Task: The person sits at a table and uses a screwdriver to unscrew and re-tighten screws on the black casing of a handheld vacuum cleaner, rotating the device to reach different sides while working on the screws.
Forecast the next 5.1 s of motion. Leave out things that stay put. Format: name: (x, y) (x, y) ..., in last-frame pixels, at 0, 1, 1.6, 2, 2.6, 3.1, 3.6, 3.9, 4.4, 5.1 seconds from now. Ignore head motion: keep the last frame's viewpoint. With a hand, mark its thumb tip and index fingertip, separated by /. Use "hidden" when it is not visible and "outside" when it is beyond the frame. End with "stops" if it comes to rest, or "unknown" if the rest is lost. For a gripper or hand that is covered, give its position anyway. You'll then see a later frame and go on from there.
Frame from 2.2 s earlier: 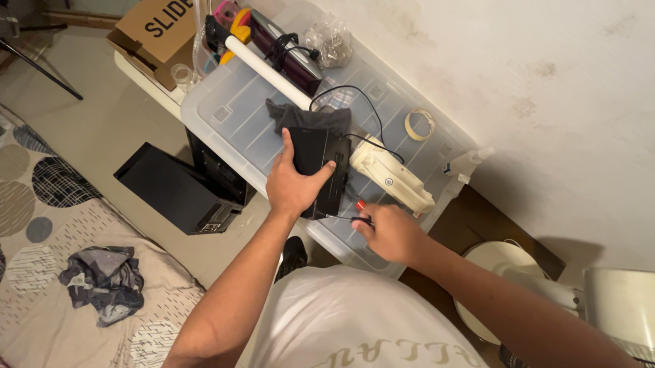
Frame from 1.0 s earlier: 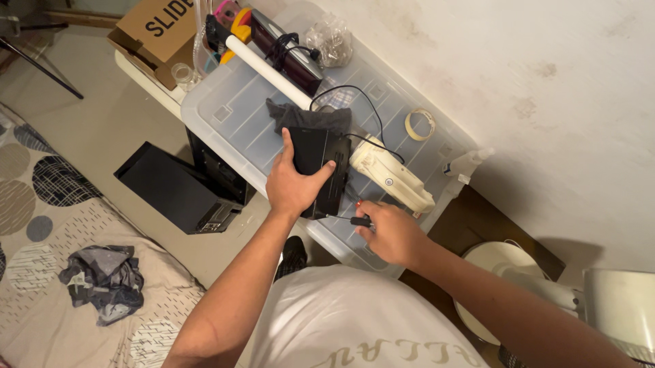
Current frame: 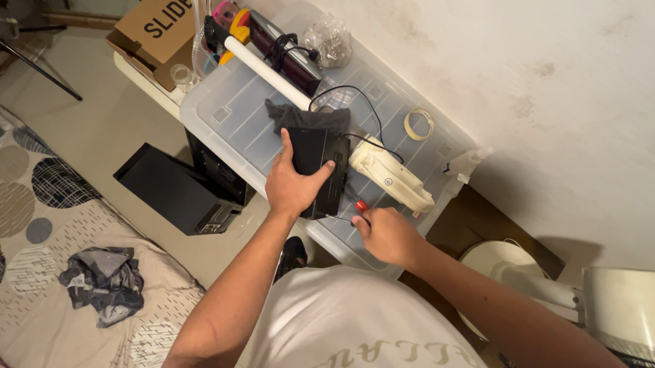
black metal box with vent slots: (319, 172) (319, 171) (319, 171) (319, 172) (319, 172) (319, 172) (316, 172) (316, 172) (320, 179) (341, 187)
black-handled screwdriver: (352, 221) (352, 219) (353, 220) (349, 220) (350, 221) (353, 220) (369, 216) (374, 219) (369, 224) (357, 249)
left hand: (331, 166)/(280, 126) (331, 166)/(280, 126) (331, 165)/(279, 125) (331, 165)/(279, 126) (331, 167)/(280, 126) (331, 166)/(280, 126) (330, 165)/(278, 126) (323, 163)/(277, 132) (308, 163)/(297, 149) (327, 165)/(336, 150)
right hand: (354, 220)/(365, 229) (351, 224)/(358, 220) (351, 225)/(363, 218) (353, 221)/(367, 229) (353, 224)/(364, 229) (355, 229)/(360, 217) (363, 226)/(369, 226) (370, 226)/(377, 232) (371, 225)/(376, 217) (373, 190)/(361, 185)

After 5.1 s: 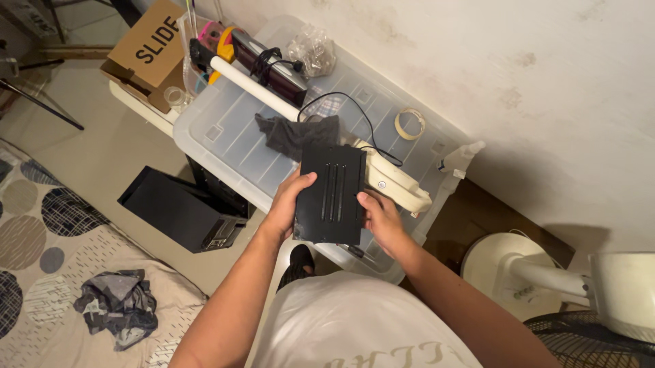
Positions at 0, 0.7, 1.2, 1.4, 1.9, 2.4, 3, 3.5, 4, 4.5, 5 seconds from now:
black metal box with vent slots: (330, 194) (334, 192) (350, 177) (372, 173) (395, 182) (378, 161) (383, 182) (369, 207) (326, 193) (318, 185) (309, 191)
black-handled screwdriver: (354, 250) (354, 250) (354, 250) (354, 250) (354, 250) (354, 250) (354, 250) (354, 250) (354, 250) (356, 253) (375, 235)
left hand: (312, 175)/(321, 159) (315, 167)/(325, 171) (327, 149)/(306, 141) (331, 146)/(312, 124) (347, 144)/(366, 156) (343, 149)/(335, 128) (358, 184)/(350, 164) (368, 187)/(373, 203) (307, 175)/(325, 182) (290, 175)/(315, 178) (276, 178)/(306, 182)
right hand: (362, 194)/(352, 190) (369, 194)/(358, 187) (384, 176)/(354, 178) (409, 169)/(360, 179) (427, 183)/(368, 193) (423, 154)/(399, 164) (433, 162)/(411, 169) (416, 173)/(393, 169) (398, 210)/(395, 207) (361, 262)/(361, 251) (379, 246)/(380, 240)

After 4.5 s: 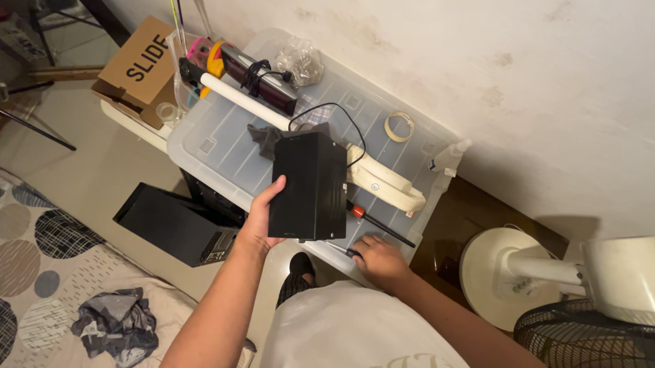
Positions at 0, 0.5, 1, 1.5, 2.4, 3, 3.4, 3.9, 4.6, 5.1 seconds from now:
black metal box with vent slots: (309, 186) (300, 192) (304, 203) (328, 207) (350, 214) (347, 213) (344, 206) stops
black-handled screwdriver: (351, 251) (368, 233) (379, 187) (396, 176) (417, 174) (408, 177) stops
left hand: (281, 178)/(306, 180) (268, 181)/(297, 184) (274, 186)/(297, 190) (297, 188)/(316, 190) (324, 197)/(340, 199) (320, 194)/(337, 199) (317, 188)/(335, 192) (318, 190)/(336, 195) (318, 187)/(337, 193) (318, 184)/(338, 191)
right hand: (356, 259)/(355, 248) (372, 243)/(373, 236) (382, 197)/(382, 192) (403, 185)/(398, 183) (432, 186)/(438, 178) (416, 179)/(433, 200) (416, 173)/(424, 192) (422, 191)/(420, 202) (414, 187)/(425, 184) (413, 184)/(418, 188)

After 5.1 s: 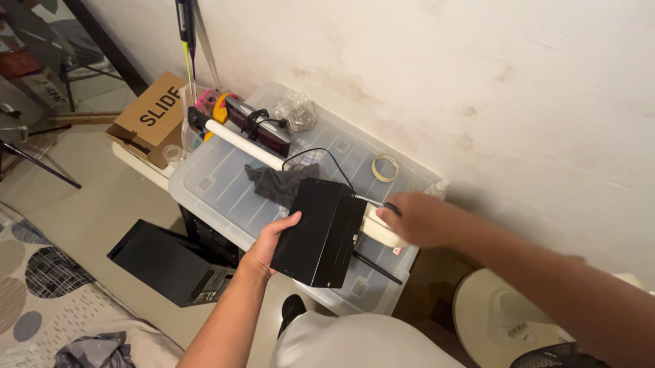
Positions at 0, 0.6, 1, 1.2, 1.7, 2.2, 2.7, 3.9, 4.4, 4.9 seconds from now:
black metal box with vent slots: (318, 233) (318, 229) (316, 228) (315, 229) (315, 231) (314, 231) (312, 238) (315, 248) (291, 228) (245, 218)
black-handled screwdriver: (385, 206) (381, 201) (381, 201) (379, 203) (380, 205) (380, 206) (367, 216) (380, 216) (385, 198) (358, 216)
cream handheld vacuum cleaner: (372, 220) (372, 220) (372, 220) (372, 220) (372, 220) (372, 220) (372, 220) (372, 220) (372, 220) (324, 190)
left hand: (296, 214)/(316, 222) (297, 209)/(314, 217) (295, 209)/(313, 218) (295, 210)/(311, 218) (295, 211)/(311, 220) (293, 213)/(312, 221) (299, 223)/(314, 226) (292, 230)/(309, 237) (263, 217)/(282, 220) (210, 212)/(232, 208)
right hand: (382, 214)/(389, 218) (381, 203)/(398, 220) (387, 208)/(396, 218) (382, 212)/(394, 212) (384, 216)/(391, 219) (377, 214)/(383, 216) (373, 224)/(363, 230) (383, 220)/(402, 242) (380, 204)/(384, 205) (354, 221)/(357, 202)

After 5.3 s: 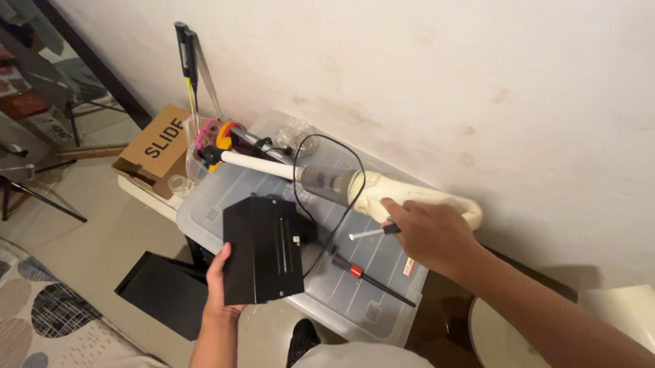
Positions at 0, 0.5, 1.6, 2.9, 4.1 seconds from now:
black metal box with vent slots: (263, 250) (271, 247) (279, 257) (297, 254) (303, 264)
black-handled screwdriver: (385, 230) (408, 159) (409, 174) (432, 198) (358, 230)
cream handheld vacuum cleaner: (348, 188) (356, 132) (365, 161) stops
left hand: (228, 246)/(249, 239) (239, 240)/(263, 238) (250, 247)/(270, 250) (267, 244)/(291, 243) (282, 248)/(301, 255)
right hand: (392, 229)/(387, 202) (400, 164)/(402, 145) (402, 178)/(397, 164) (422, 195)/(427, 202) (364, 241)/(376, 237)

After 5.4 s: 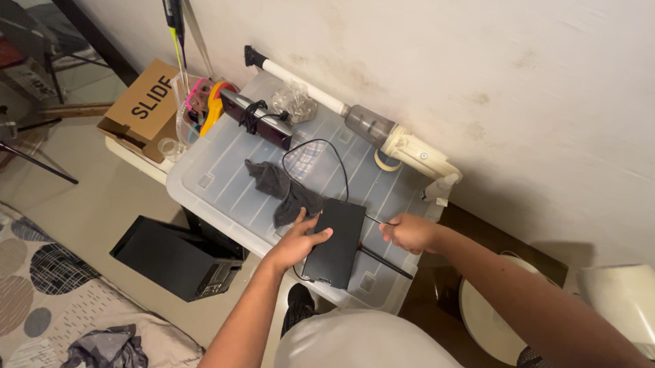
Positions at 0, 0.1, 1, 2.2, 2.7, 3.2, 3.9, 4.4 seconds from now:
black metal box with vent slots: (334, 242) (334, 240) (325, 228) (324, 228) (322, 227) (318, 220) (325, 217) (325, 219)
black-handled screwdriver: (383, 224) (381, 222) (365, 202) (368, 201) (362, 200) (355, 192) (358, 188) (360, 185)
left hand: (331, 232)/(327, 213) (335, 228)/(328, 204) (325, 243)/(306, 190) (327, 242)/(310, 189) (323, 239)/(308, 187) (319, 223)/(302, 184) (328, 222)/(304, 186) (325, 225)/(301, 191)
right hand: (381, 227)/(388, 241) (381, 226)/(385, 239) (370, 206)/(368, 216) (370, 211)/(380, 211) (367, 205)/(379, 208) (360, 197)/(365, 204) (359, 185)/(366, 194) (361, 187)/(378, 191)

